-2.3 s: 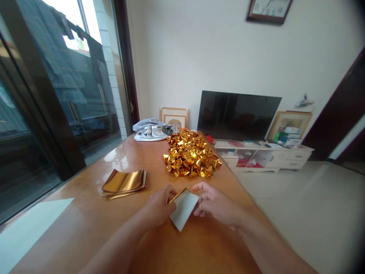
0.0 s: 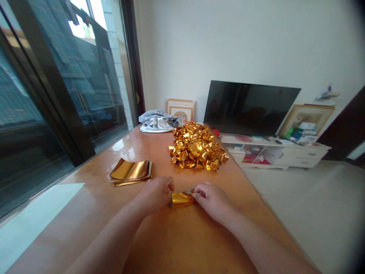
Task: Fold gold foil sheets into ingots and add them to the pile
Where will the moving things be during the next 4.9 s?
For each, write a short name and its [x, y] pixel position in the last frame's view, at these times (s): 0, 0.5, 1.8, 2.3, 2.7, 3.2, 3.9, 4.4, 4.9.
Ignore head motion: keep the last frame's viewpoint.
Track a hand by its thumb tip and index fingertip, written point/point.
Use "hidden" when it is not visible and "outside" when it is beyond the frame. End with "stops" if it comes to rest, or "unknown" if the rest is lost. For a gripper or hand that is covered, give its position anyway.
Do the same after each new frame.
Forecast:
left hand: [169, 194]/[171, 194] [175, 195]/[171, 197] [172, 198]/[168, 205] [170, 197]/[168, 201] [169, 197]/[167, 200] [168, 198]/[169, 198] [186, 218]/[195, 205] [198, 241]/[191, 205] [200, 244]/[191, 205]

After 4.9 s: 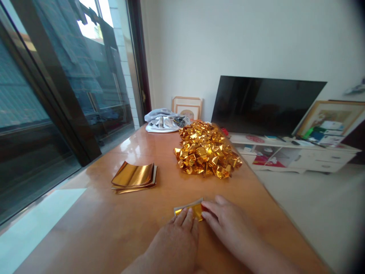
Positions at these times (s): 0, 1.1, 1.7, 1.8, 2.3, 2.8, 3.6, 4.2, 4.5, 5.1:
gold foil sheet: [189, 211] [191, 210] [194, 210] [194, 211] [197, 210] [200, 211] [196, 216] [195, 217] stops
left hand: outside/[200, 220] outside/[201, 217] outside/[201, 223] outside/[201, 223] [214, 273]/[208, 225] [216, 268]/[210, 222] outside/[191, 235] outside/[187, 237] outside/[187, 238] [177, 213]/[171, 220]
right hand: [206, 213]/[203, 212] [202, 212]/[208, 214] [213, 210]/[209, 202] [216, 207]/[210, 201] [219, 227]/[202, 212] [218, 231]/[205, 218] [220, 229]/[209, 224] [219, 229]/[206, 223] [220, 228]/[207, 224] [217, 223]/[206, 221]

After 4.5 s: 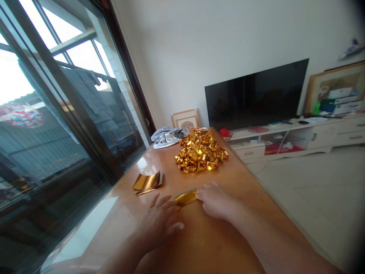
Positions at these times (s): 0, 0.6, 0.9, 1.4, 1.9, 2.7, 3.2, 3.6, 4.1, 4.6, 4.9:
left hand: [183, 227]/[183, 211] [172, 195]/[172, 202] [180, 195]/[178, 197] [178, 201]/[178, 200] [180, 193]/[179, 190] [177, 201]/[182, 202] [177, 204]/[184, 207] [177, 206]/[184, 208] [178, 204]/[183, 208] [180, 202]/[179, 209] [180, 202]/[180, 208]
right hand: [205, 202]/[199, 202] [203, 200]/[198, 201] [200, 198]/[197, 199] [195, 195]/[197, 199] [190, 203]/[189, 197] [192, 204]/[190, 205] [191, 204]/[189, 207] [191, 203]/[189, 206] [191, 199]/[192, 202] [192, 198]/[194, 201] [193, 198]/[195, 201]

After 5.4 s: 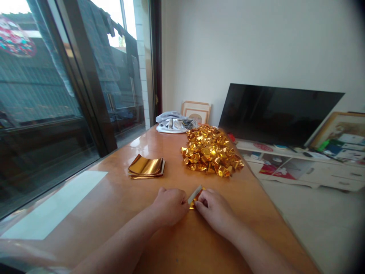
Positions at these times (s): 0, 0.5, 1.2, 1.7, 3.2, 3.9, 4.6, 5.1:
gold foil sheet: [194, 197] [195, 198] [196, 199] [199, 199] [203, 197] stops
left hand: [186, 203]/[182, 210] [186, 205]/[184, 209] [186, 206]/[194, 205] [187, 205]/[194, 205] [191, 202]/[193, 205] [189, 206]/[190, 203] [189, 200]/[184, 201] [193, 199]/[190, 199]
right hand: [198, 202]/[201, 207] [198, 202]/[202, 206] [200, 204]/[203, 205] [208, 203]/[211, 205] [217, 217]/[207, 218] [216, 218]/[206, 217] [211, 209]/[206, 210] [221, 182]/[219, 186]

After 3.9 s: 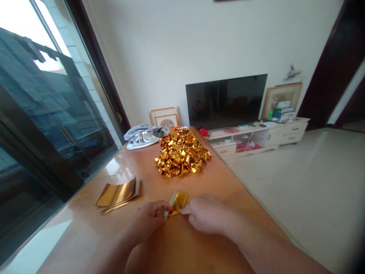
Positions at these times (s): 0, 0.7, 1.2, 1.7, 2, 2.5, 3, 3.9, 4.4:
gold foil sheet: [177, 203] [177, 203] [177, 205] [177, 219] [177, 219] [181, 210] [182, 208] [183, 205] [183, 203]
left hand: [166, 218]/[169, 214] [167, 212]/[163, 215] [167, 210]/[165, 211] [165, 218]/[169, 214] [168, 211]/[170, 203] [168, 212]/[173, 209] [185, 227]/[186, 211] [184, 222]/[187, 219] [185, 214]/[187, 214]
right hand: [192, 218]/[185, 220] [185, 212]/[183, 214] [187, 183]/[188, 187] [182, 212]/[180, 210] [185, 215]/[179, 211] [183, 210]/[182, 203] [182, 206]/[184, 198] [193, 209]/[190, 210] [199, 217]/[193, 216]

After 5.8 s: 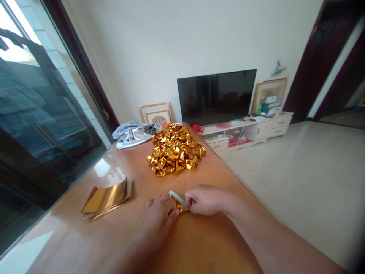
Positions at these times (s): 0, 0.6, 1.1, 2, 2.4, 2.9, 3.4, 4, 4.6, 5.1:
left hand: [177, 209]/[176, 217] [178, 206]/[176, 212] [178, 206]/[177, 210] [179, 205]/[176, 210] [179, 205]/[176, 211] [179, 205]/[176, 211] [180, 205]/[183, 208] [179, 205]/[182, 208] [175, 206]/[180, 206] [172, 205]/[178, 205]
right hand: [197, 212]/[191, 212] [193, 210]/[194, 213] [197, 210]/[193, 214] [191, 211]/[194, 211] [191, 213]/[192, 211] [190, 213]/[191, 210] [191, 213]/[191, 211] [185, 210]/[191, 206] [184, 209]/[184, 209] [189, 212]/[190, 216]

